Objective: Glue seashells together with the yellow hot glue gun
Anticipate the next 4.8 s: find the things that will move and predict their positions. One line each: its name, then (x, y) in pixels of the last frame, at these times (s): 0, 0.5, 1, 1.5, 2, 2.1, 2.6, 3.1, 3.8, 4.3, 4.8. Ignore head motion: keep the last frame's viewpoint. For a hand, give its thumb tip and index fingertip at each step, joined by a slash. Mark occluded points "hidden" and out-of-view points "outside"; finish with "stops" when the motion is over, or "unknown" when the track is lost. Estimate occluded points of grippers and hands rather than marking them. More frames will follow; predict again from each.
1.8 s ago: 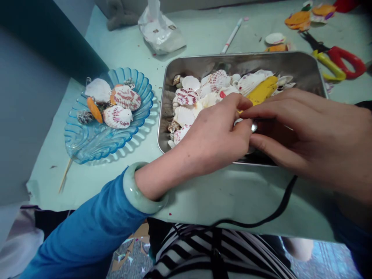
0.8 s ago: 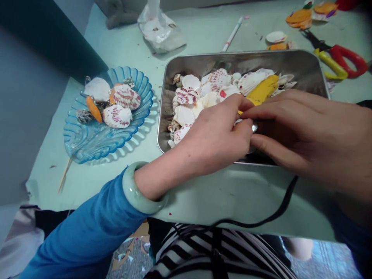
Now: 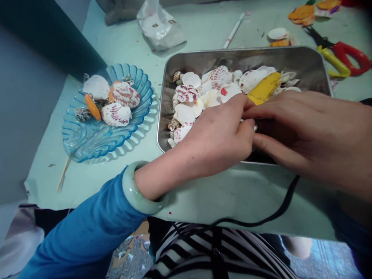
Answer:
left hand: (251, 123)/(262, 121) (248, 124)/(262, 123) (246, 125)/(255, 125) (247, 125)/(255, 126) (248, 125)/(256, 127) (248, 125)/(256, 127) (248, 124)/(257, 127) (249, 124)/(256, 126) (250, 123)/(259, 118) (248, 123)/(253, 126) (250, 123)/(256, 120)

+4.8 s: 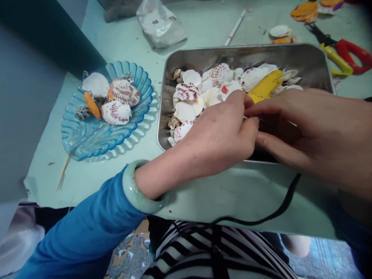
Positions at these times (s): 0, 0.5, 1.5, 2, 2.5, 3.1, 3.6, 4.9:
small gray-white seashell piece: (256, 125) (256, 125) hidden hidden (255, 122) (254, 123) (251, 123) (242, 117)
left hand: (252, 121)/(257, 118) (250, 120)/(256, 118) (251, 119)/(256, 121) (257, 116)/(259, 119) (251, 117)/(258, 120) (252, 120)/(259, 121) (248, 120)/(259, 118) (241, 120)/(253, 109)
right hand: (254, 132)/(247, 118) (251, 133)/(247, 117) (255, 131)/(249, 118) (255, 129)/(251, 116) (253, 131)/(253, 116) (252, 132)/(253, 120) (252, 131)/(259, 121) (260, 122)/(254, 123)

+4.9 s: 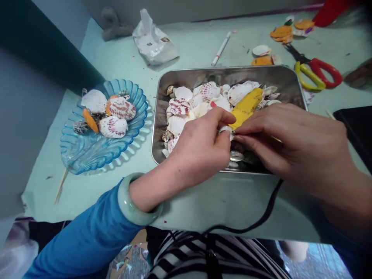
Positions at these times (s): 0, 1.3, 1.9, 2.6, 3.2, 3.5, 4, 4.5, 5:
small gray-white seashell piece: (227, 132) (226, 133) (224, 135) (228, 129) (228, 133) (227, 134) (228, 133) (231, 135) (228, 140)
left hand: (226, 135)/(236, 125) (225, 136)/(234, 126) (226, 142)/(234, 127) (229, 134)/(231, 125) (229, 136)/(234, 131) (229, 139)/(233, 133) (230, 140)/(234, 135) (233, 141)/(236, 135) (229, 142)/(233, 143)
right hand: (242, 138)/(238, 138) (241, 137)/(239, 136) (238, 138)/(236, 141) (245, 135)/(241, 135) (243, 137)/(240, 139) (242, 139)/(240, 141) (245, 140)/(241, 141) (248, 141)/(243, 141) (246, 143)/(240, 146)

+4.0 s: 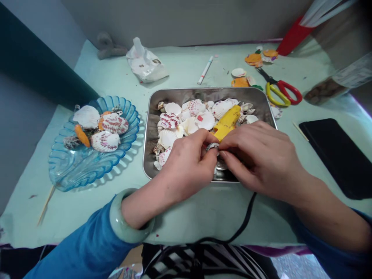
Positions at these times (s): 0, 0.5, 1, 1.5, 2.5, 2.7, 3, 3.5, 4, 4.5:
small gray-white seashell piece: (213, 146) (214, 148) (213, 152) (212, 157) (213, 186) (213, 182) (212, 177) (208, 168) (209, 172) (210, 174)
left hand: (215, 152)/(218, 147) (217, 153)/(219, 148) (213, 155)/(217, 154) (213, 159)/(216, 158) (215, 190)/(224, 187) (216, 187)/(221, 185) (212, 182)/(217, 175) (210, 174)/(213, 170) (214, 177)/(215, 173) (213, 177)/(218, 168)
right hand: (226, 153)/(224, 154) (229, 154)/(225, 153) (227, 155)/(223, 157) (226, 157)/(224, 162) (233, 187)/(229, 194) (231, 183)/(228, 190) (230, 175)/(225, 181) (223, 166)/(220, 173) (227, 170)/(222, 174) (227, 171)/(222, 174)

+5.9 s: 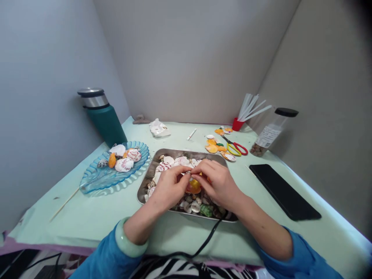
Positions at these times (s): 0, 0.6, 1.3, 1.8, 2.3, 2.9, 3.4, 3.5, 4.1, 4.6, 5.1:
yellow hot glue gun: (195, 182) (195, 182) (195, 182) (195, 182) (195, 182) (195, 182) (195, 182) (195, 182) (195, 182) (198, 177) (211, 157)
small gray-white seashell piece: (189, 175) (192, 177) (193, 171) (191, 170) (192, 175) (192, 176) (192, 174) (192, 174) (193, 173) (187, 170) (181, 163)
left hand: (191, 175)/(196, 172) (190, 175)/(194, 173) (193, 170)/(195, 167) (192, 171)/(195, 169) (189, 175)/(193, 174) (191, 178)/(195, 176) (191, 176)/(195, 176) (191, 176)/(195, 176) (191, 176)/(197, 174) (190, 171)/(190, 168) (183, 162)/(184, 158)
right hand: (196, 174)/(194, 174) (203, 174)/(205, 175) (201, 173)/(201, 172) (199, 173)/(199, 173) (196, 184)/(201, 179) (198, 180)/(201, 180) (199, 177)/(201, 179) (199, 176)/(201, 178) (198, 176)/(200, 178) (204, 190)/(213, 182) (218, 165)/(212, 157)

